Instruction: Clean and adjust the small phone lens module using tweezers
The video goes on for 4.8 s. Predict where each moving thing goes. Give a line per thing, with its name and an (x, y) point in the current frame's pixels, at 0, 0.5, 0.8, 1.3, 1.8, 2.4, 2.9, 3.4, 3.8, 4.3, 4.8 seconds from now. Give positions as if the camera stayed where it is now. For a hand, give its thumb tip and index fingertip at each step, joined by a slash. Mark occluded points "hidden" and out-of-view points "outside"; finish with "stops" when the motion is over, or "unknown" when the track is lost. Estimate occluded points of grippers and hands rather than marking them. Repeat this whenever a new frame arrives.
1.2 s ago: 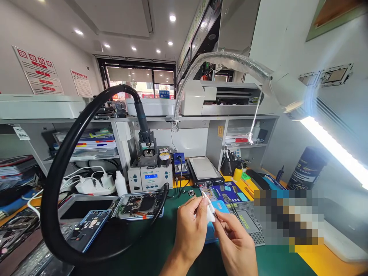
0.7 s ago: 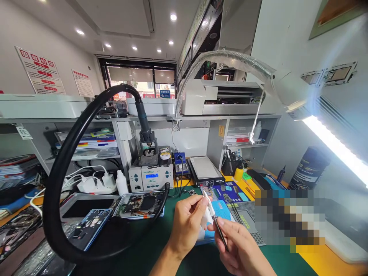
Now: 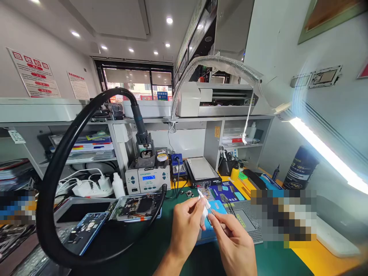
metal tweezers: (214, 219) (216, 234) (212, 221) (214, 215) (215, 215) (214, 212) (216, 214) (218, 215) (219, 219) (225, 221) (228, 221)
small white cleaning wipe: (204, 207) (199, 207) (201, 206) (202, 201) (202, 201) (202, 200) (205, 199) (207, 202) (208, 205) (215, 209) (217, 208)
left hand: (205, 198)/(206, 217) (202, 198)/(208, 203) (202, 196)/(208, 212) (204, 197)/(205, 218) (205, 198)/(204, 218) (206, 198)/(208, 215) (212, 201)/(213, 219) (214, 205)/(214, 221) (213, 209)/(210, 229) (203, 206)/(212, 202) (206, 209)/(214, 201)
right hand: (211, 219)/(208, 219) (212, 218)/(202, 237) (211, 219)/(206, 228) (211, 218)/(207, 214) (211, 219)/(209, 216) (213, 222)/(209, 214) (215, 219)/(209, 213) (216, 218)/(214, 199) (216, 218)/(208, 208) (219, 218)/(211, 216) (222, 217)/(215, 217)

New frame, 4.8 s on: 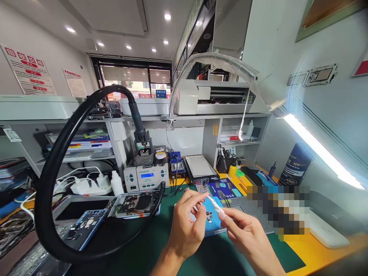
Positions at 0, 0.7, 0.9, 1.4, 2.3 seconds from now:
metal tweezers: (225, 215) (261, 234) (262, 235) (258, 235) (258, 185)
small white cleaning wipe: (214, 204) (249, 222) (248, 224) (243, 207) (234, 180)
small black phone lens module: (209, 216) (209, 216) (209, 216) (216, 207) (204, 182)
left hand: (204, 204)/(212, 197) (209, 218)/(208, 216) (208, 219)/(208, 216) (219, 209)/(212, 208) (204, 183)/(201, 182)
right hand: (219, 212)/(212, 212) (255, 231)/(247, 235) (256, 232)/(247, 238) (248, 213)/(242, 223) (246, 173)/(237, 179)

